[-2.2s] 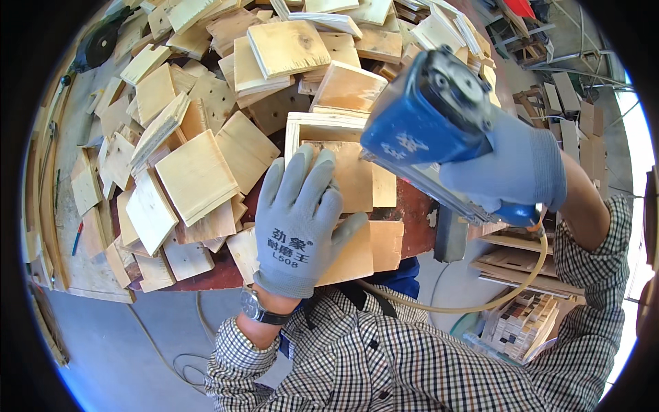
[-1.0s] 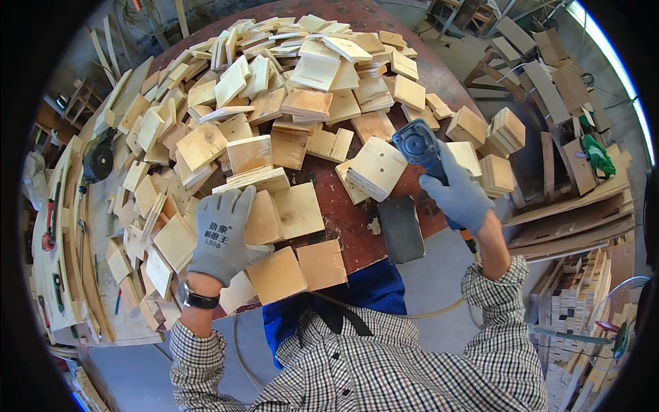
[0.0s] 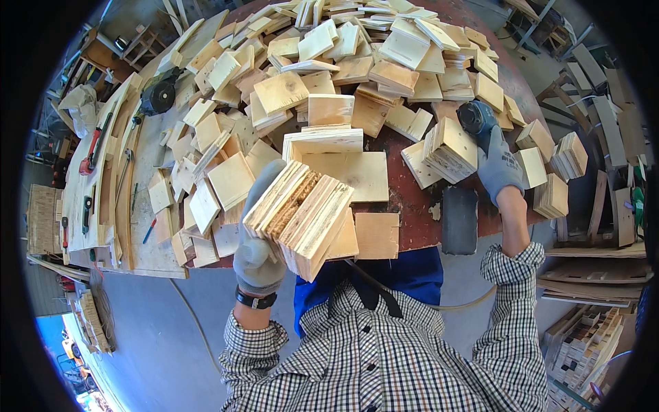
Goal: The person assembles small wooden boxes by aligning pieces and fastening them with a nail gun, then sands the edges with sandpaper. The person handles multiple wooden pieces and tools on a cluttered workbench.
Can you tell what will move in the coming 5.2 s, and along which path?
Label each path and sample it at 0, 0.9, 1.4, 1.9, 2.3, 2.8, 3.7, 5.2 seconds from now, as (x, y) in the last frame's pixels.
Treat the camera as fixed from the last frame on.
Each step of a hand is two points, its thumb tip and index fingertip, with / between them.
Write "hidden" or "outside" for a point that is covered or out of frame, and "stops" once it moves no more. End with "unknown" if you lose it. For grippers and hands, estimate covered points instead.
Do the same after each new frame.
blue pneumatic nail gun: (486, 134) (489, 149) stops
layered plywood block with pinkish-brown face: (299, 216) (286, 240) (274, 277) (214, 315) (220, 293) (277, 261) (310, 242) (306, 255)
dark sandpaper block: (459, 219) (458, 211) (354, 270) (276, 292) (288, 272) (322, 229) (359, 204) (368, 201)
left hand: (255, 245)/(275, 170) (256, 222)/(315, 199) (261, 255)/(302, 230) (231, 296)/(244, 265) (231, 295)/(236, 266) (319, 289)/(283, 254) (277, 287)/(259, 219) (242, 257)/(272, 211)
right hand: (482, 152)/(495, 129) (447, 227)/(471, 196) (349, 327)/(355, 250) (286, 345)/(271, 300) (290, 331)/(273, 270) (328, 271)/(333, 207) (367, 228)/(369, 168) (359, 243)/(366, 180)

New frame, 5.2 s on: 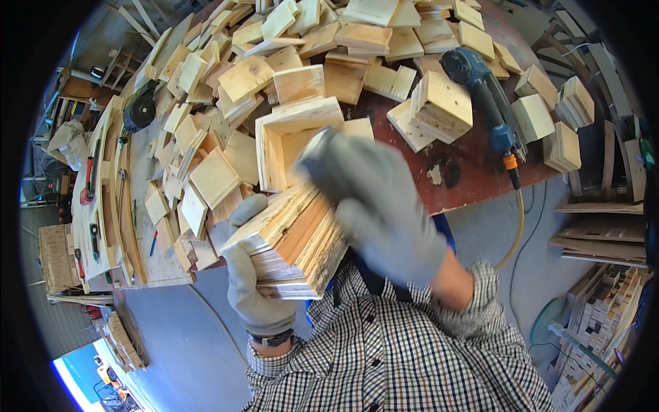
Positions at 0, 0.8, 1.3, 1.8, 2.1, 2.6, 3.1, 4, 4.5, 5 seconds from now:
layered plywood block with pinkish-brown face: (288, 242) (276, 226) (271, 222) (280, 208) (271, 212) (288, 216) (276, 215) (253, 207) (284, 219) (310, 220)
dark sandpaper block: (335, 173) (331, 169) (350, 153) (354, 148) (324, 181) (362, 114) (383, 147) (337, 244) (318, 163) (300, 116)
left hand: (218, 255)/(248, 201) (204, 247)/(229, 197) (203, 231)/(243, 189) (224, 236)/(255, 185) (245, 240)/(248, 194) (237, 241)/(249, 197) (249, 240)/(262, 195) (197, 217)/(226, 183) (218, 225)/(260, 187) (246, 224)/(282, 189)
right hand: (340, 222)/(338, 149) (342, 213)/(332, 146) (351, 184)/(334, 130) (347, 204)/(350, 121) (325, 227)/(300, 182) (353, 170)/(342, 116) (377, 160)/(374, 107) (345, 283)/(334, 222) (329, 222)/(301, 144) (312, 155)/(301, 87)

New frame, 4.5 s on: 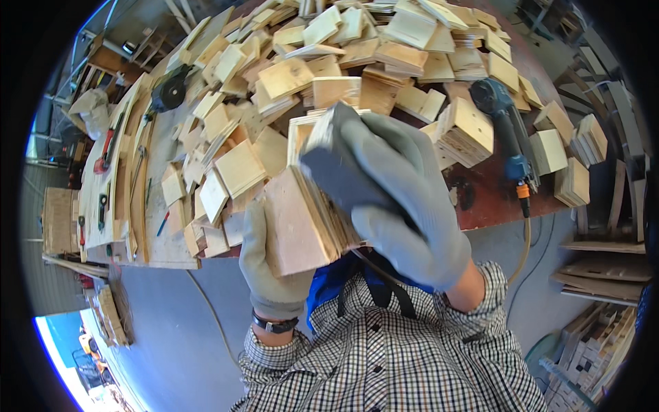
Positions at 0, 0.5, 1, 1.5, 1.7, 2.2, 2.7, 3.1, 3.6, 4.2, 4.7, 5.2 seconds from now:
layered plywood block with pinkish-brown face: (307, 218) (332, 223) (326, 188) (319, 206) (313, 220) (300, 202) (311, 194) (283, 181) (283, 221) (283, 226) (287, 221) (373, 186)
dark sandpaper block: (345, 170) (333, 123) (352, 142) (359, 240) (341, 170) (343, 231) (376, 185) (353, 213) (443, 203) (449, 202) stops
layered plywood block with pale face: (547, 151) (547, 151) (547, 151) (547, 151) (547, 151) (547, 151) (547, 151) (547, 151) (547, 151) (540, 145) (554, 138) (606, 192)
left hand: (241, 215)/(286, 185) (270, 217)/(308, 189) (296, 208)/(327, 187) (263, 201)/(314, 180) (269, 210)/(321, 183) (244, 199)/(302, 174) (295, 230)/(338, 186) (274, 226)/(310, 187) (255, 255)/(272, 209) (256, 245)/(281, 210) (251, 223)/(261, 203) (336, 199)/(335, 157)
right hand: (355, 224)/(341, 146) (347, 159)/(344, 94) (360, 185)/(358, 113) (363, 289)/(350, 246) (359, 220)/(346, 160) (355, 279)/(337, 228) (369, 222)/(394, 144) (356, 242)/(385, 168) (443, 234)/(439, 198) (534, 163)/(556, 147) (551, 154)/(578, 132) (617, 232)/(614, 195)

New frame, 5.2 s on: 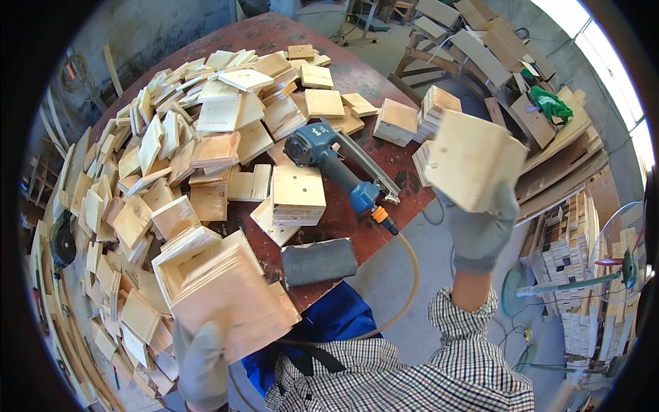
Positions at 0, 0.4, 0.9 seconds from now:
layered plywood block with pinkish-brown face: (232, 299) (411, 138) (394, 151)
layered plywood block with pale face: (474, 160) (476, 218) (466, 227)
left hand: (204, 330)/(194, 285) (420, 142)/(390, 136) (399, 145)/(363, 138)
right hand: (503, 190)/(484, 156) (492, 244)/(485, 219) (482, 242)/(476, 226)

